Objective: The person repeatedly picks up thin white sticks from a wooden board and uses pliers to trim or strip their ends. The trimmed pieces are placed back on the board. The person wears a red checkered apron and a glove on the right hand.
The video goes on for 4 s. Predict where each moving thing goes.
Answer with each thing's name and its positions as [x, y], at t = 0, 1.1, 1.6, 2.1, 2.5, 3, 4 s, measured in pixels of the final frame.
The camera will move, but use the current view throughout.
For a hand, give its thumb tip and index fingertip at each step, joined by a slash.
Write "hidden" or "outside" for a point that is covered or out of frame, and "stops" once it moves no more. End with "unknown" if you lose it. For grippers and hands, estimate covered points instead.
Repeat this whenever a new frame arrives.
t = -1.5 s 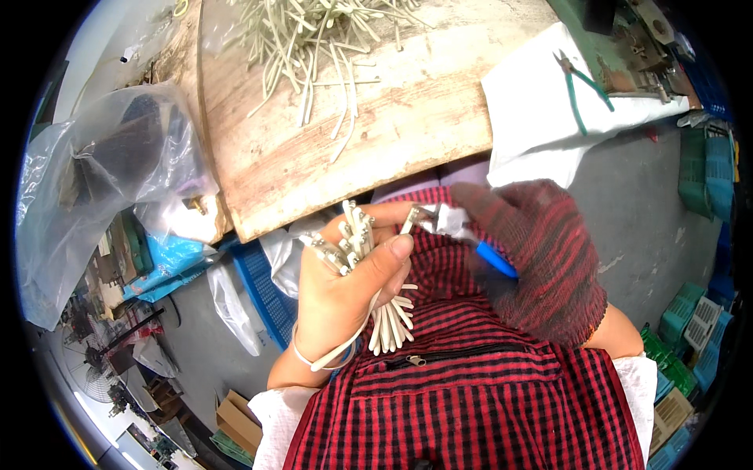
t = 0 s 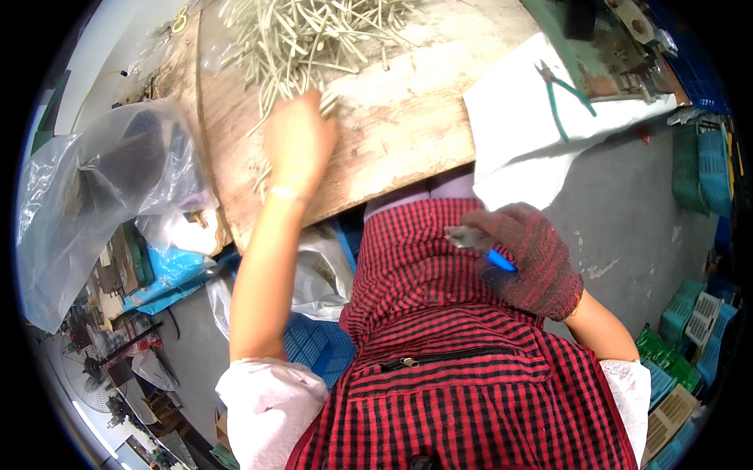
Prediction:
blue-handled pliers: [482, 247] [452, 247] [463, 263] [473, 281] [511, 236] [481, 250] [464, 278]
thick bundle of white sticks: [294, 135] [345, 281] [354, 289] [363, 299] [279, 161] [258, 232] [370, 296]
left hand: [333, 110]/[313, 103] [391, 268]/[394, 231] [401, 299]/[409, 274] [413, 316]/[418, 287] [306, 168]/[287, 167] [305, 215]/[302, 186] [412, 320]/[417, 292]
right hand: [486, 260]/[473, 221] [450, 257]/[430, 211] [492, 239]/[457, 223] [500, 253]/[475, 241] [495, 246]/[489, 206] [471, 282]/[456, 225] [486, 245]/[473, 237]

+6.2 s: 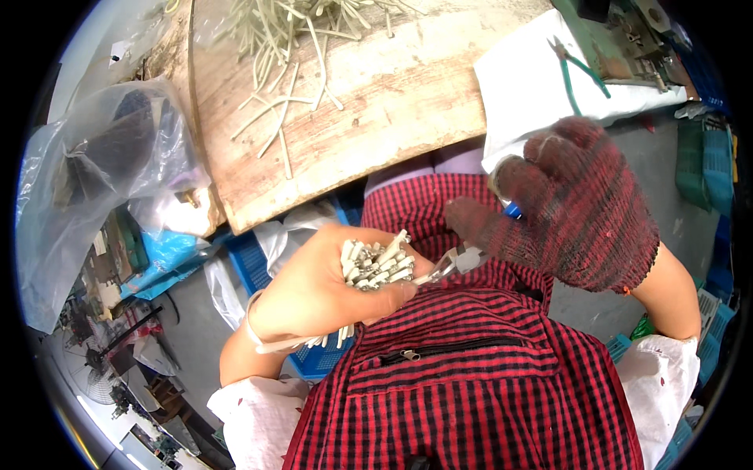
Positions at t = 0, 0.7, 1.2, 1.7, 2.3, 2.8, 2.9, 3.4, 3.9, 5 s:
blue-handled pliers: [475, 254] [473, 227] [484, 221] [457, 234] [480, 260] [501, 217] [470, 240] [448, 255] [454, 260] [533, 178]
thick bundle of white sticks: [372, 270] [269, 87] [330, 239] [340, 255] [361, 281] [300, 282] [309, 294] [346, 284] [361, 283] [323, 269]
left hand: [413, 298]/[420, 271] [308, 51]/[297, 48] [372, 214]/[375, 181] [392, 256]/[402, 228] [410, 307]/[419, 274] [350, 276]/[355, 251] [354, 287]/[356, 264] [394, 307]/[396, 277] [408, 312]/[407, 284] [372, 281]/[384, 256]
right hand: [501, 219]/[472, 208] [474, 246]/[451, 206] [473, 245]/[455, 184] [490, 242]/[450, 201] [502, 232]/[474, 214] [497, 224]/[469, 191] [484, 231]/[451, 204] [480, 227]/[445, 219] [486, 216]/[460, 205] [484, 220]/[479, 171]

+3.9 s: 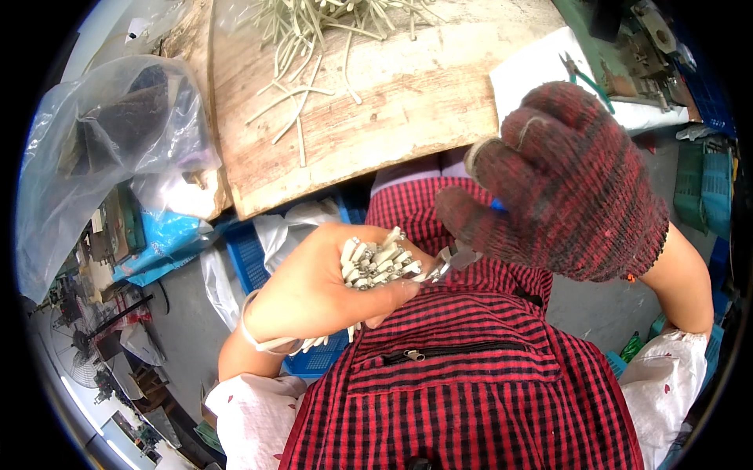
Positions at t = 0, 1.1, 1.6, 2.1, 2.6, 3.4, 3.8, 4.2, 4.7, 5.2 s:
blue-handled pliers: [468, 250] [545, 180] [482, 187] [464, 154] [444, 162] [469, 232] [468, 232] [466, 232] [503, 197] [443, 211]
thick bundle of white sticks: [374, 268] [337, 251] [333, 253] [345, 257] [347, 274] [337, 272] [346, 269] [351, 262] [279, 276] [282, 264]
left hand: [420, 301]/[420, 273] [388, 265]/[400, 243] [374, 249]/[391, 237] [387, 253]/[387, 223] [395, 262]/[394, 232] [397, 272]/[402, 247] [405, 278]/[413, 256] [407, 273]/[410, 250] [321, 263]/[322, 242] [305, 251]/[303, 240]
right hand: [501, 211]/[479, 197] [497, 217]/[494, 171] [461, 226]/[451, 188] [425, 186]/[430, 162] [421, 185]/[421, 166] [493, 219]/[458, 188] [498, 216]/[478, 196] [490, 218]/[472, 203] [478, 211]/[478, 176] [410, 236]/[402, 203]

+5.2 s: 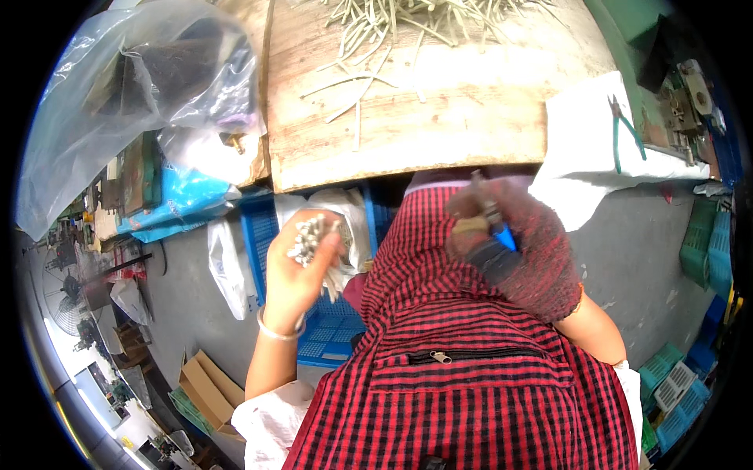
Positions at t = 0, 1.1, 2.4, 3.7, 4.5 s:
blue-handled pliers: [495, 221] [521, 253] [530, 239] [581, 225] [518, 236]
small bundle of white sticks: hidden hidden [407, 274] [396, 171] [417, 267]
left hand: [339, 238]/[338, 226] [313, 88]/[310, 83] [458, 243]/[481, 223] [438, 151]/[438, 144] [457, 245]/[471, 205]
right hand: [460, 240]/[458, 207] [525, 260]/[491, 233] [544, 252]/[523, 199] [560, 235]/[561, 190] [523, 257]/[514, 193]

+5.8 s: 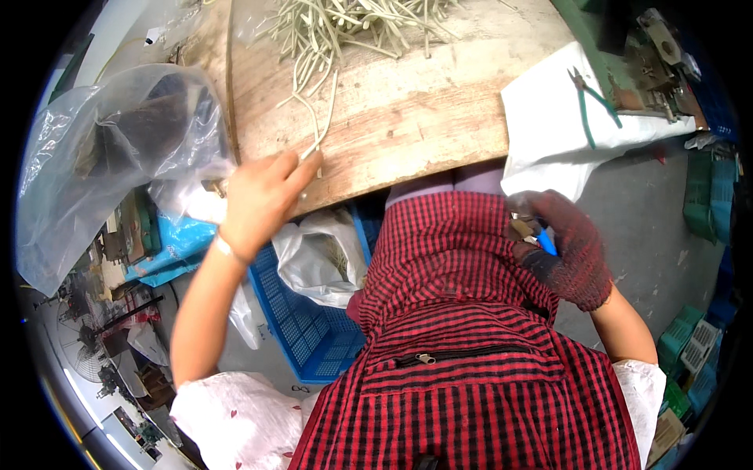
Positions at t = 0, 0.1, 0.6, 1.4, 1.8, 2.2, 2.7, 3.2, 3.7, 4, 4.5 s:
blue-handled pliers: [538, 235] [518, 232] [479, 235] [490, 273] [535, 235] [522, 240] [479, 235] [472, 247] [487, 266] [487, 266] [517, 232]
small bundle of white sticks: [271, 186] [270, 164] [373, 276] [383, 285] [360, 234] [331, 110] [369, 258] [367, 263] [380, 282] [386, 278] [263, 113]
thin white stick: [329, 117] [329, 117] [329, 117] [329, 117] [329, 117] [374, 142] [384, 291] [373, 301] [366, 320] [368, 318] hidden
left hand: [305, 182]/[316, 162] [305, 175]/[326, 157] [409, 252]/[420, 213] [425, 313]/[445, 286] [404, 212]/[406, 195] [354, 96]/[343, 101] [413, 239]/[418, 216] [411, 246]/[423, 224] [433, 304]/[444, 277] [434, 303]/[446, 276] [326, 89]/[333, 75]
right hand: [524, 247]/[522, 201] [506, 250]/[505, 202] [477, 260]/[461, 194] [512, 245]/[489, 230] [520, 246]/[514, 209] [505, 255]/[497, 214] [483, 246]/[465, 192] [481, 259]/[453, 200] [504, 234]/[481, 224] [512, 241]/[488, 229] [499, 244]/[491, 205]

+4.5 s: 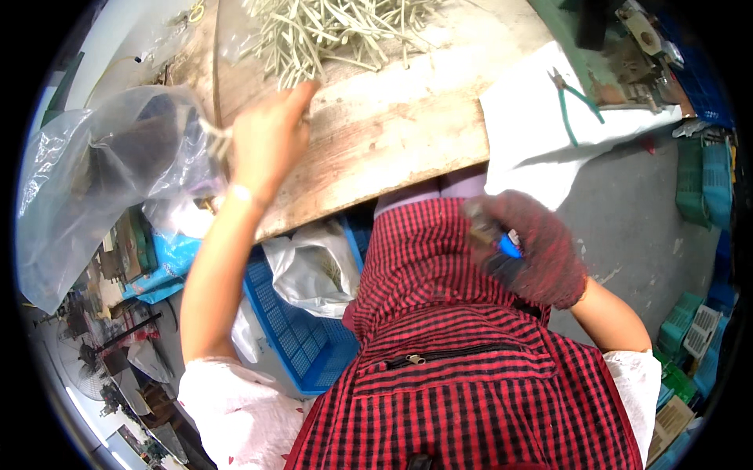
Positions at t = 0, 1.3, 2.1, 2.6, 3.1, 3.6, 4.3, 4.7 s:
blue-handled pliers: [499, 237] [456, 248] [458, 252] [480, 276] [507, 252] [497, 252] [480, 273] [483, 271]
small bundle of white sticks: [247, 135] [336, 130] [360, 270] [379, 291] [348, 268] [306, 238] [365, 292] [378, 291]
thin white stick: hidden [311, 141] [311, 141] [311, 141] [311, 141] [343, 252] [351, 331] [357, 333]
left hand: [307, 107]/[312, 94] [384, 126]/[396, 108] [400, 257]/[407, 227] [423, 316]/[437, 288] [390, 253]/[399, 236] [341, 207]/[338, 182] [407, 312]/[427, 281] [420, 314]/[437, 286]
right hand: [482, 250]/[470, 212] [469, 276]/[432, 244] [472, 261]/[447, 210] [501, 246]/[481, 238] [499, 257]/[480, 216] [492, 277]/[482, 227] [512, 249]/[483, 233] [510, 239]/[487, 227]

